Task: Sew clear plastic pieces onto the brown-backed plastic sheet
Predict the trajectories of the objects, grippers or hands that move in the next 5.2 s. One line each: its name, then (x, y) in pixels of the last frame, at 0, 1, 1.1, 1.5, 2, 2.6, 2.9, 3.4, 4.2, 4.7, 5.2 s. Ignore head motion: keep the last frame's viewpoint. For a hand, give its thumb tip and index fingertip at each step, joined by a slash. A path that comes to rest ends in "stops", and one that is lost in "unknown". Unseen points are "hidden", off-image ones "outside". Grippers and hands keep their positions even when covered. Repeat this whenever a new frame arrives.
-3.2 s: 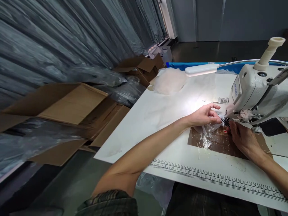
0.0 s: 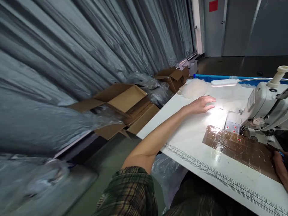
clear plastic piece: (202, 112) (234, 151) (234, 149) (234, 148) (226, 136) (228, 137) stops
left hand: (214, 107)/(216, 103) (240, 179)/(247, 164) (238, 155)/(243, 148) (235, 143)/(234, 143) (226, 122)/(227, 113) (235, 145)/(238, 137) (232, 144)/(240, 141) (233, 142)/(233, 142) (232, 141)/(230, 143) (232, 143)/(231, 144) (232, 144)/(229, 145)

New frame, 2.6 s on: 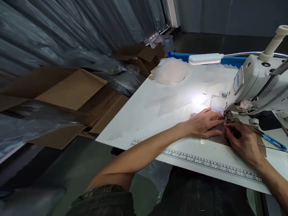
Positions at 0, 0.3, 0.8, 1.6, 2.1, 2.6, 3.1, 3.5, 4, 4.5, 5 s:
left hand: (220, 131)/(223, 122) (218, 131)/(225, 126) (219, 128)/(218, 127) (218, 128)/(216, 129) (217, 129)/(216, 130) (217, 130)/(215, 131) (216, 130)/(215, 131) (217, 130)/(217, 131) (219, 126)/(218, 125) (219, 129)/(219, 124) (219, 130)/(220, 123)
right hand: (227, 128)/(224, 127) (221, 133)/(216, 130) (234, 123)/(228, 121) (227, 130)/(219, 122) (227, 129)/(219, 121) (228, 129)/(219, 121) (230, 129)/(222, 120) (229, 135)/(220, 131) stops

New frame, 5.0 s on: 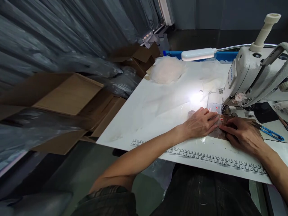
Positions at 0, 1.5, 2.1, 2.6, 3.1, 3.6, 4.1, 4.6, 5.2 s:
clear plastic piece: (212, 121) (212, 116) (211, 115) (212, 115) (212, 115) (211, 114) (212, 118) stops
left hand: (217, 125)/(217, 119) (218, 119)/(220, 113) (218, 119)/(220, 114) (219, 119)/(219, 114) (220, 119)/(219, 112) (220, 119)/(218, 112) (214, 119)/(216, 119) (215, 123)/(218, 125) (214, 124)/(217, 125)
right hand: (227, 130)/(219, 127) (227, 126)/(219, 121) stops

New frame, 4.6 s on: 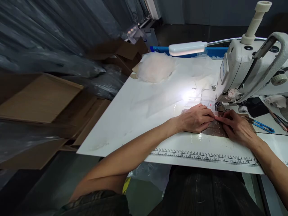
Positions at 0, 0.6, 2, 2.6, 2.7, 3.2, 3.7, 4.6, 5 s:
right hand: (223, 122)/(214, 118) (222, 123)/(214, 119) (223, 123)/(214, 117) (226, 114)/(218, 113) (225, 114)/(217, 112) (219, 118)/(214, 110) (222, 119)/(215, 114) (225, 121)/(215, 116) (226, 124)/(215, 119)

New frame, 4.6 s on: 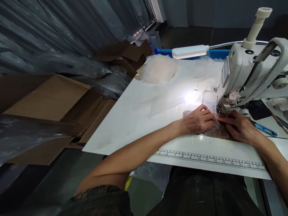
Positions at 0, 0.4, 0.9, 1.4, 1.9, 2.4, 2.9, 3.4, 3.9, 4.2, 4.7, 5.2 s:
left hand: (214, 123)/(212, 125) (214, 122)/(211, 125) (213, 116)/(211, 116) (214, 118)/(215, 114) (215, 116)/(215, 111) (214, 117)/(215, 111) (215, 117)/(214, 112) (216, 118)/(214, 112) (211, 121)/(212, 122) (212, 125)/(212, 125) (212, 127)/(211, 125) (213, 117)/(215, 113)
right hand: (226, 123)/(216, 118) (227, 126)/(216, 121) (224, 128)/(215, 123) (224, 129)/(216, 123) (222, 124)/(215, 119) stops

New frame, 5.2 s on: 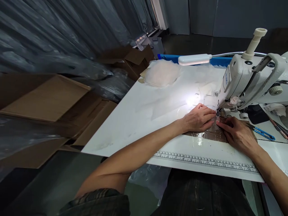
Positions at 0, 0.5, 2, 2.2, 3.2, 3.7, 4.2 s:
clear plastic piece: (208, 121) (209, 120) (208, 120) (207, 119) (207, 117) stops
left hand: (214, 120)/(215, 117) (214, 121)/(215, 119) (212, 130)/(210, 129) (212, 129)/(211, 128) (213, 125)/(213, 119) (214, 124)/(215, 115) (214, 124)/(215, 114)
right hand: (223, 128)/(216, 123) (223, 128)/(216, 123) (223, 128)/(216, 122) (223, 127)/(216, 120) (222, 125)/(217, 118) (228, 118)/(223, 120) (227, 121)/(227, 120)

